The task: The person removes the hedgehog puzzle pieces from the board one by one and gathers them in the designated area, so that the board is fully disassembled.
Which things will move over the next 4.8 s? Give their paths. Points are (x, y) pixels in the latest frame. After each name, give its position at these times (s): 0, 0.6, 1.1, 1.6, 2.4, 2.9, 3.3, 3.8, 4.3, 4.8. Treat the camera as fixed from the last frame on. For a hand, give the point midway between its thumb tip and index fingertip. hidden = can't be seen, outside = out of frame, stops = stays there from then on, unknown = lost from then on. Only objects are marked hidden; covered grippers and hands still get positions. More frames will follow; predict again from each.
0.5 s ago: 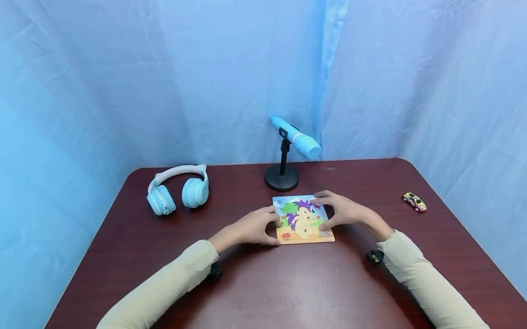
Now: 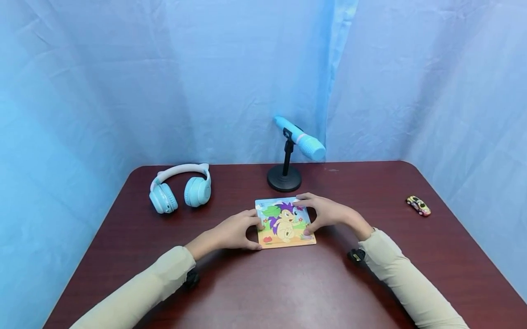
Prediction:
left hand: (267, 239) (265, 235) (270, 229) (269, 210) stops

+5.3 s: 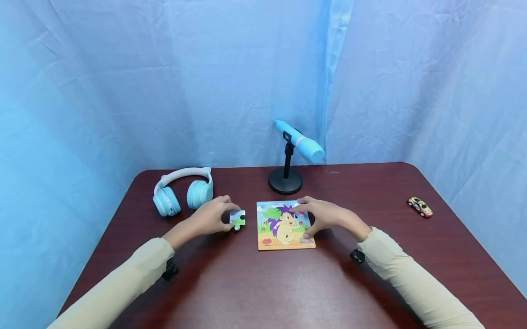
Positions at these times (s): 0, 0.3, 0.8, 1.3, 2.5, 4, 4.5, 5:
square hedgehog puzzle board: (285, 225) (285, 225) (290, 226) (295, 226) (302, 225) stops
blue and green corner puzzle piece: (237, 218) (224, 220) (221, 220) (218, 220) hidden (218, 219) stops
purple and green edge puzzle piece: (283, 209) (283, 209) (288, 211) (292, 211) (299, 210) stops
edge puzzle piece with purple spikes and tan tab: (270, 226) (270, 226) (275, 227) (280, 227) (287, 226) stops
left hand: (242, 217) (228, 219) (224, 218) (221, 218) (250, 210) (302, 211) stops
right hand: (299, 222) (299, 223) (304, 224) (309, 223) (315, 223) stops

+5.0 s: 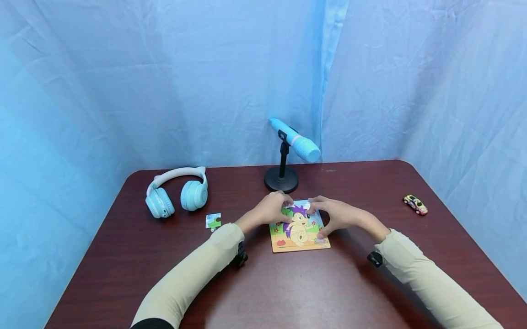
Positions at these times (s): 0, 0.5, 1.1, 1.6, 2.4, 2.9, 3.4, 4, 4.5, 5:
purple and green edge puzzle piece: (296, 210) (296, 210) (295, 209) (294, 209) (287, 209) (266, 212) (239, 216) (237, 218) stops
left hand: (297, 211) (297, 210) (297, 210) (298, 209) (289, 209) (270, 211) (243, 215) stops

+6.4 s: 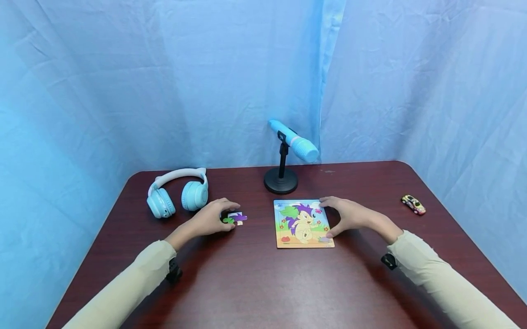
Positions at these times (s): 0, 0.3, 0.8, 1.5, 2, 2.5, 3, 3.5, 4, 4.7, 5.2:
corner puzzle piece with cloud and red apple: (315, 209) (315, 209) (315, 209) (315, 209) (315, 208) (315, 207) (315, 207) (315, 207) (309, 205) (273, 207) (259, 217)
left hand: (243, 214) (259, 208) (302, 207) (317, 209) (318, 208) (318, 208) (318, 208) (317, 208) (310, 206) (275, 207) (261, 216)

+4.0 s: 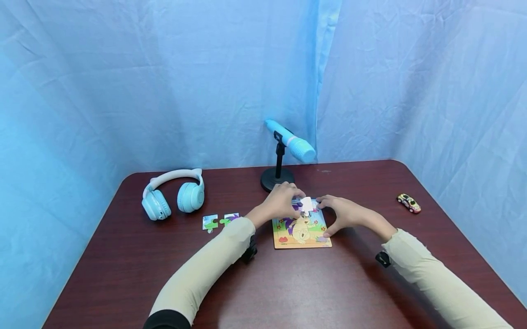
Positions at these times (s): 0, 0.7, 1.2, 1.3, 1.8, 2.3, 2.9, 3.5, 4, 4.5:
corner puzzle piece with cloud and red apple: (306, 205) (270, 207) (256, 217) stops
left hand: (308, 205) (272, 208) (259, 217) (258, 218) (256, 217) (256, 217) (266, 217) (285, 223) stops

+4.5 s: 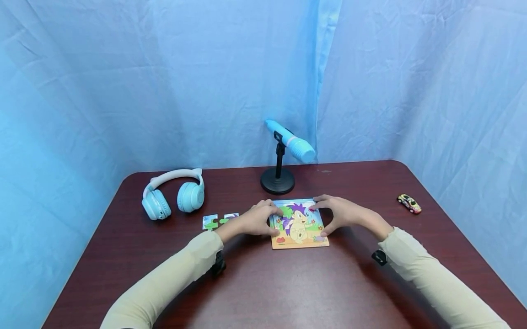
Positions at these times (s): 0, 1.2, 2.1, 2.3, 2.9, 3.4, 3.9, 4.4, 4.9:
edge puzzle piece with purple spikes and tan tab: (283, 223) (283, 222) (277, 222) (251, 227) (212, 239) (210, 244) stops
left hand: (286, 223) (287, 221) (272, 221) (256, 226) (217, 239) (214, 243) (215, 243) (219, 242) (262, 226)

